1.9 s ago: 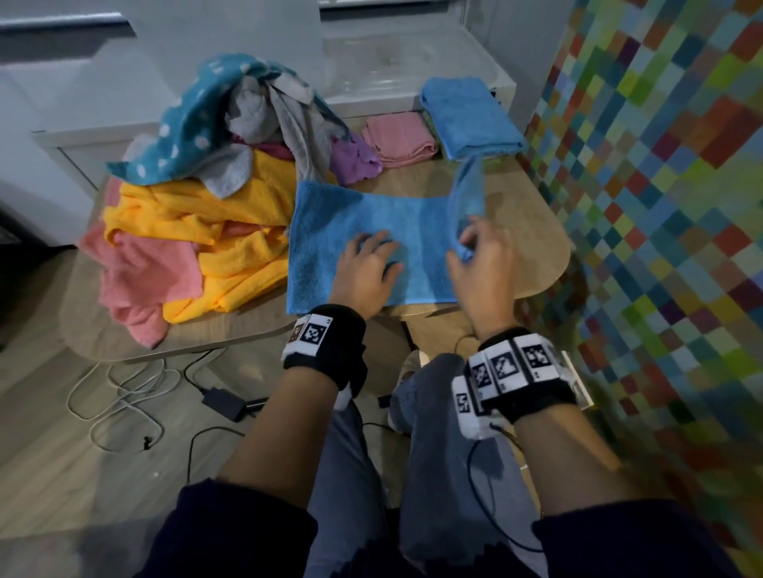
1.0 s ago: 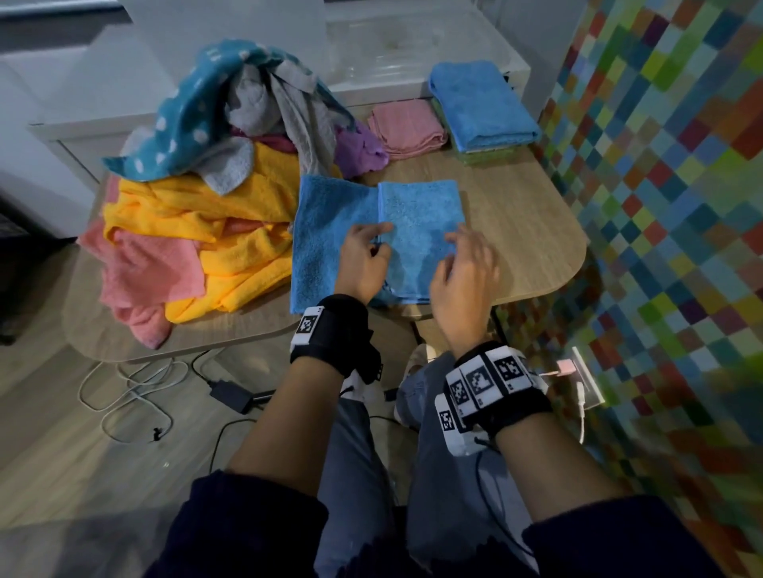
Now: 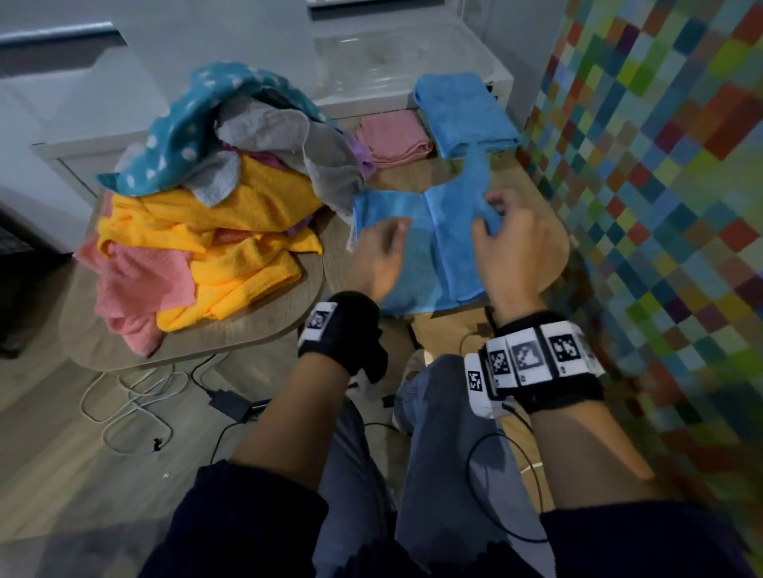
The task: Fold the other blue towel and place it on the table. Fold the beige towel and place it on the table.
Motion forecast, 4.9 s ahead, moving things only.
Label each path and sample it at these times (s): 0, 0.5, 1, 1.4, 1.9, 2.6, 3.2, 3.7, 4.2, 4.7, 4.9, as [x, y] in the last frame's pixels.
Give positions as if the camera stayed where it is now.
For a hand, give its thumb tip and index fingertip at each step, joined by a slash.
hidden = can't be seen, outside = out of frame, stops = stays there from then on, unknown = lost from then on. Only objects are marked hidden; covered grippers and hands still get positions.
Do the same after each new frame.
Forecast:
blue towel: [429, 244] [392, 245] [393, 238] [413, 249] [432, 113] [465, 105] [453, 112] [465, 101] stops
beige towel: [304, 145] [304, 145] [304, 145] [304, 145] [304, 145] [304, 145] [304, 145] [304, 145] [320, 208] [324, 237] [318, 236]
left hand: [402, 220]/[408, 218] [372, 231]/[373, 228] [382, 241]/[351, 242] [399, 234]/[377, 224] [404, 73]/[393, 90] [446, 107]/[433, 86] [448, 114]/[438, 104] [405, 156]/[410, 148] [337, 222]/[317, 222] [297, 257]/[268, 232] [304, 260]/[262, 235]
right hand: [483, 213]/[489, 192] [400, 231]/[396, 227] [389, 259]/[393, 230] [421, 234]/[421, 237] [448, 98]/[447, 90] [473, 87]/[478, 92] [448, 103]/[449, 88] [424, 133]/[423, 136] [375, 265]/[380, 258] [376, 241]/[375, 246] [364, 245]/[370, 245]

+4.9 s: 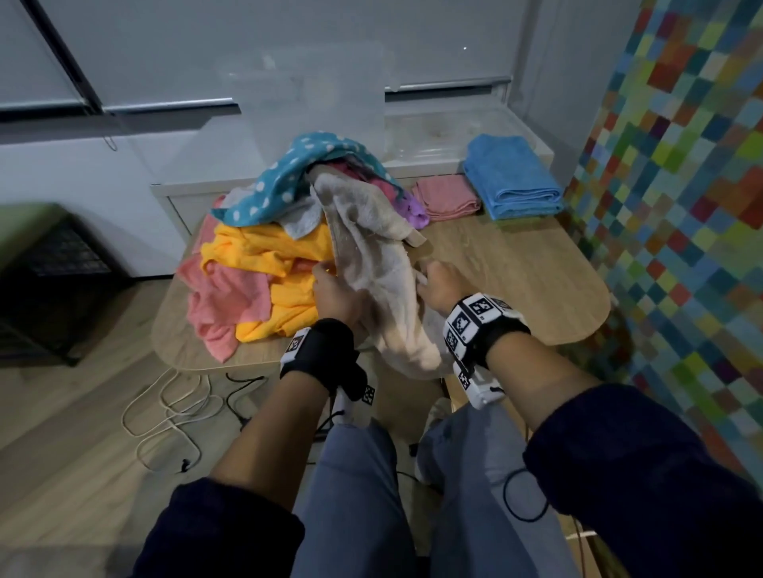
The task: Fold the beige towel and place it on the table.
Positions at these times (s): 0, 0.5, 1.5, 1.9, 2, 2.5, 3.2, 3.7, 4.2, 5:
beige towel: [379, 272] [421, 272] [481, 184] [481, 280] [471, 299] [463, 305] [465, 278] [483, 288] [475, 290] [466, 290]
left hand: [366, 291]/[331, 267] [369, 232]/[367, 241] [385, 127]/[387, 112] [419, 279]/[420, 268] [426, 305]/[422, 302] [405, 271]/[392, 269] [401, 241]/[413, 238] [420, 262]/[416, 235] [411, 244]/[411, 242] [412, 248]/[400, 245]
right hand: [418, 284]/[422, 284] [477, 206]/[471, 216] [609, 120]/[622, 97] [554, 277]/[553, 276] [541, 301]/[543, 307] [542, 269]/[553, 276] [529, 225]/[538, 226] [565, 247]/[562, 241] [549, 239]/[541, 247] [524, 240]/[528, 245]

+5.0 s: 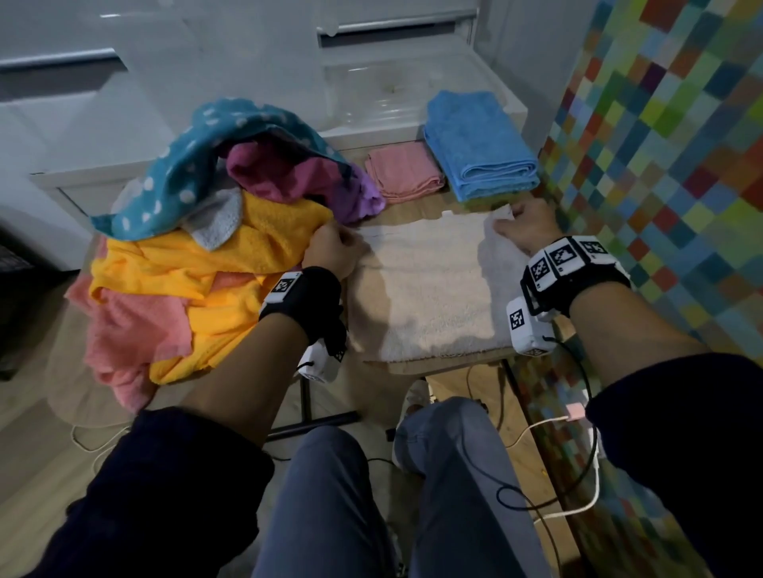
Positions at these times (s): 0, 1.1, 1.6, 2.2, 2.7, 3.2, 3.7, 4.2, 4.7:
beige towel: [432, 286] [438, 160] [446, 259] [443, 149] [434, 299] [440, 296] [432, 293] [429, 295] [415, 292]
left hand: [365, 242]/[351, 238] [330, 131]/[303, 125] [339, 214]/[313, 210] [295, 117]/[313, 86] [355, 319]/[368, 309] [394, 314]/[386, 285] [396, 323]/[384, 273] [386, 290]/[379, 290] [340, 271]/[344, 275]
right hand: [495, 224]/[500, 228] [538, 108]/[570, 96] [567, 198]/[556, 195] [596, 85]/[598, 78] [528, 285]/[529, 300] [507, 249]/[509, 240] [496, 226]/[496, 229] [434, 312]/[447, 310] [486, 339]/[492, 330]

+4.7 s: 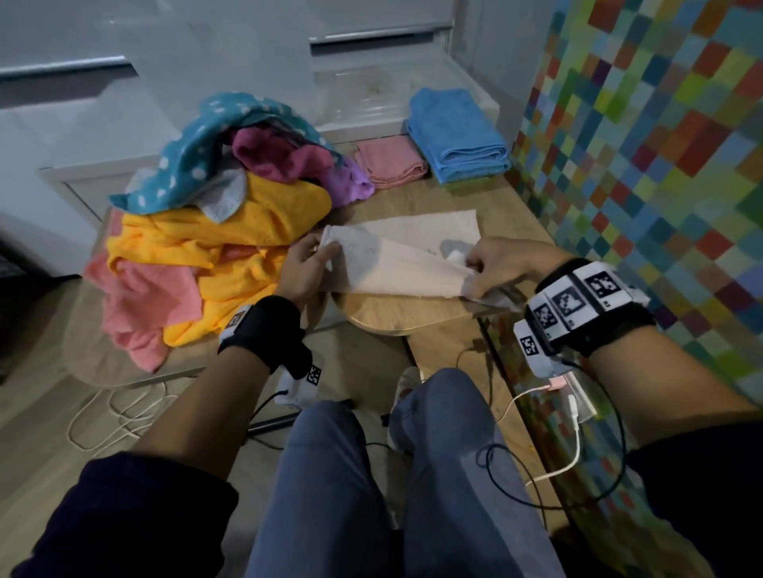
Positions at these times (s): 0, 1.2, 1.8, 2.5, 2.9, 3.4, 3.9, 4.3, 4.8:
beige towel: [403, 256] [398, 249] [407, 262] [413, 263] [405, 265] [358, 262] [356, 269] [363, 273] [364, 252]
left hand: [336, 240]/[339, 243] [367, 249]/[370, 240] [381, 277]/[369, 248] [391, 276]/[377, 247] [382, 263]/[386, 245] [345, 248]/[347, 244] [333, 261]/[320, 247] [349, 272]/[321, 273] [351, 228]/[356, 225]
right hand: [467, 295]/[472, 288] [422, 234]/[416, 233] [469, 258]/[467, 238] [484, 258]/[493, 250] [463, 237]/[478, 211] [382, 246]/[370, 246] [373, 275]/[369, 255] [390, 282]/[377, 254] [377, 250]/[375, 197]

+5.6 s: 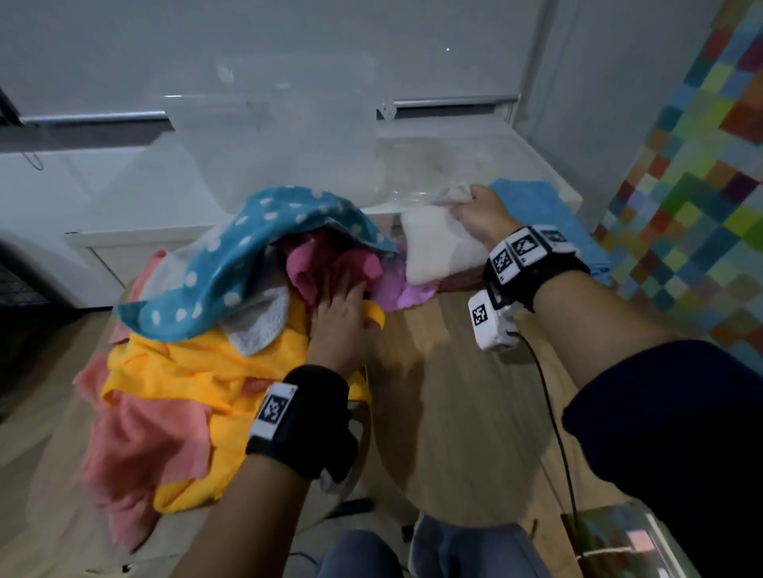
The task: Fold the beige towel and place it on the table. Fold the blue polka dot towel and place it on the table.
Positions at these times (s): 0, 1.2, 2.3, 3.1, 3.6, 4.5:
beige towel: [439, 241] [464, 254] stops
blue polka dot towel: [227, 250] [231, 255] [385, 439] [463, 411] [454, 314] [512, 465]
left hand: [374, 316]/[362, 269] [332, 319]/[350, 297] [391, 388]/[403, 430] [382, 254]/[383, 279] [314, 253]/[315, 250] [391, 417]/[407, 423]
right hand: [452, 208]/[449, 202] [326, 201]/[303, 194] [431, 401]/[416, 333] [510, 394]/[519, 374] [634, 250]/[643, 235] [643, 419]/[634, 419]

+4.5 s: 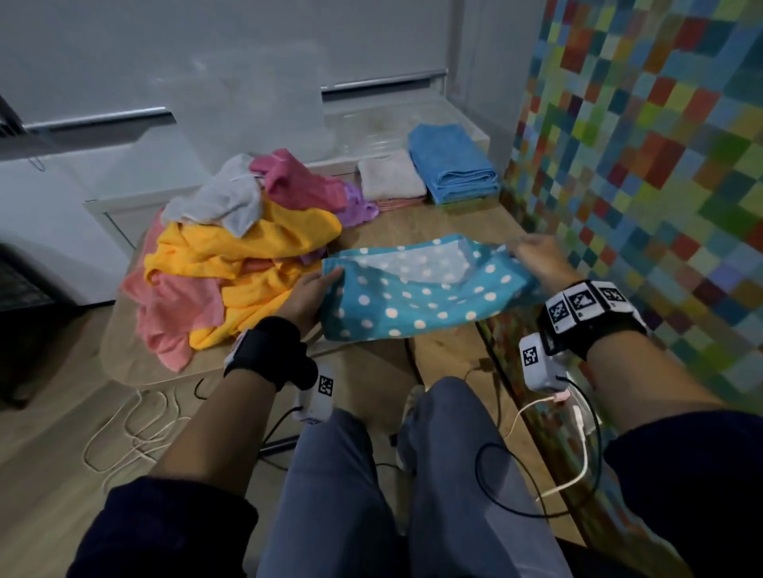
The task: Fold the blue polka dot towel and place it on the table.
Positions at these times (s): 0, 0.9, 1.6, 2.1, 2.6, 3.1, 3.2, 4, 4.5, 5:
blue polka dot towel: [423, 287] [413, 277] [413, 280] [414, 279] [423, 275] [424, 275] [423, 276] [423, 278] [423, 277] [389, 274]
left hand: [342, 269]/[353, 272] [331, 252]/[334, 254] [326, 263]/[342, 246] [346, 265]/[338, 249] [397, 275]/[389, 253] [388, 280]/[376, 256] [404, 285]/[392, 259] [373, 293]/[364, 266] [375, 293]/[364, 265] [392, 264]/[386, 265]
right hand: [505, 250]/[501, 252] [496, 232]/[495, 238] [501, 233]/[511, 232] [497, 233]/[506, 228] [410, 272]/[408, 251] [466, 261]/[472, 241] [430, 275]/[429, 253] [507, 274]/[534, 267] [504, 271]/[516, 274] [401, 291]/[402, 282]

